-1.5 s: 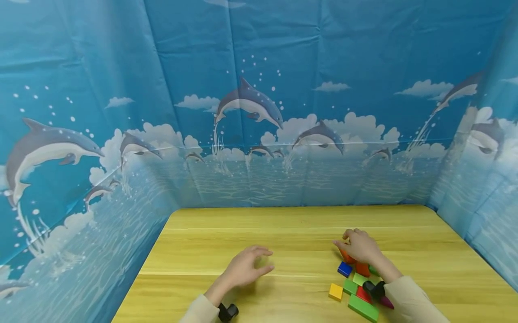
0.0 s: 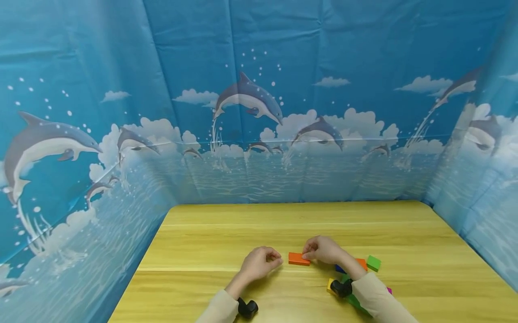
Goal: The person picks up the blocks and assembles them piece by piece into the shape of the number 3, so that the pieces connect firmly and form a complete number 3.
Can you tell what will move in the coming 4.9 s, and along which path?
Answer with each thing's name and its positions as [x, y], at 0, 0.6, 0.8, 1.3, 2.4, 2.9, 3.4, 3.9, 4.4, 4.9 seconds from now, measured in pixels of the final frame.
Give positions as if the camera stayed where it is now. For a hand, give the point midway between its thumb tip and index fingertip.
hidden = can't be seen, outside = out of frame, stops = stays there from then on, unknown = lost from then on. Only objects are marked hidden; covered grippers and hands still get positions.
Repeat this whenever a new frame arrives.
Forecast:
long orange block: [299, 259] [290, 261] stops
blue square block: [340, 268] [340, 268] [340, 268] [338, 263] [307, 259] stops
yellow square block: [331, 286] [331, 286] [331, 286] [331, 286] [331, 286] [331, 286] [331, 286] [331, 286] [330, 279] [325, 262]
right hand: [310, 255] [313, 252] [333, 253] [341, 262] [315, 258] [312, 259] [312, 258] [328, 257] [338, 279] [335, 265]

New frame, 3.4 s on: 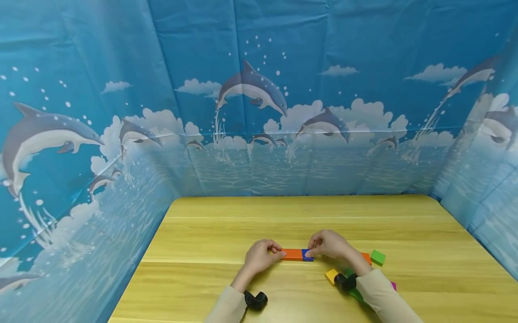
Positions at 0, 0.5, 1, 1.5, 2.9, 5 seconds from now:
yellow square block: [332, 276] [332, 276] [333, 274] [329, 257] [307, 239] [310, 244]
right hand: [315, 253] [332, 252] [341, 274] [338, 259] [316, 239] [371, 254]

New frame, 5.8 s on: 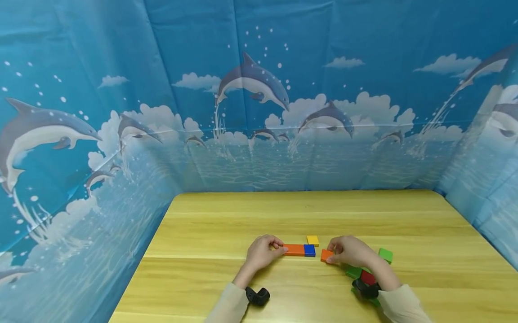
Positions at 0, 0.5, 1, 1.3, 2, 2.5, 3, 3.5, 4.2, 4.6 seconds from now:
orange square block: [328, 256] [321, 266] [317, 266] [317, 264] [316, 263] stops
green square block: [353, 272] [353, 272] [353, 272] [353, 272] [353, 272] [353, 272] [353, 272] [353, 272] [342, 269] [334, 275]
right hand: [335, 258] [334, 268] [327, 264] [330, 264] [327, 263] [326, 261] [328, 264] [359, 244] [348, 269] [337, 274]

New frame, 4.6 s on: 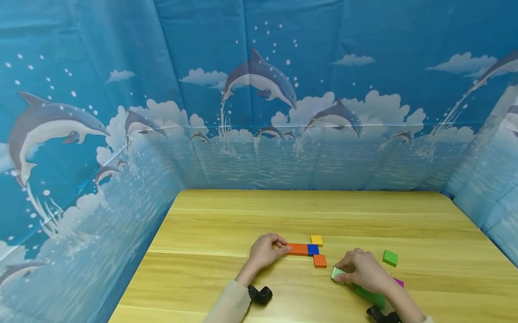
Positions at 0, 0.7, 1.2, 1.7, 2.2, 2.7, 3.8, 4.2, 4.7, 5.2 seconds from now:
green square block: [338, 275] [332, 281] [324, 275] [322, 274] stops
long green block: [371, 295] [371, 295] [371, 295] [371, 295] [371, 295] [370, 292] [310, 302] [310, 301] [311, 302] [300, 285]
right hand: [342, 275] [340, 280] [336, 275] [333, 274] [366, 257] [368, 289] [316, 301] [318, 299] [322, 306] [312, 283]

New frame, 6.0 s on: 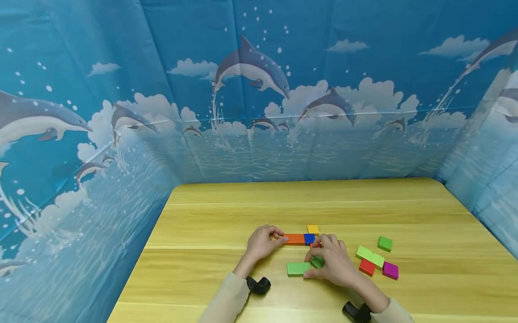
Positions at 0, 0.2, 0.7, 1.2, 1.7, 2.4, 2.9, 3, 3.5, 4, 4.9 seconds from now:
red square block: [367, 267] [367, 267] [367, 267] [367, 267] [367, 266] [353, 262] [349, 272] [344, 277] [305, 298] [284, 288] [279, 276]
right hand: [313, 270] [312, 269] [313, 269] [350, 235] [374, 266] [360, 261] [356, 272] [352, 276] [317, 294] [291, 286] [296, 266]

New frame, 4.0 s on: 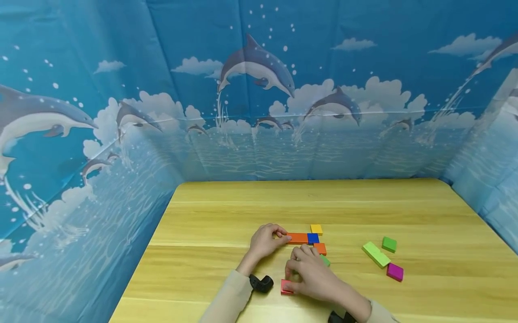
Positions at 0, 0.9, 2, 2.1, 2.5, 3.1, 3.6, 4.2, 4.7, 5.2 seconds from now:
red square block: [287, 287] [282, 275] [283, 264] stops
right hand: [294, 286] [299, 266] [299, 259] [298, 259] [294, 264] [292, 263] [293, 264] [293, 265] [294, 257] [361, 236]

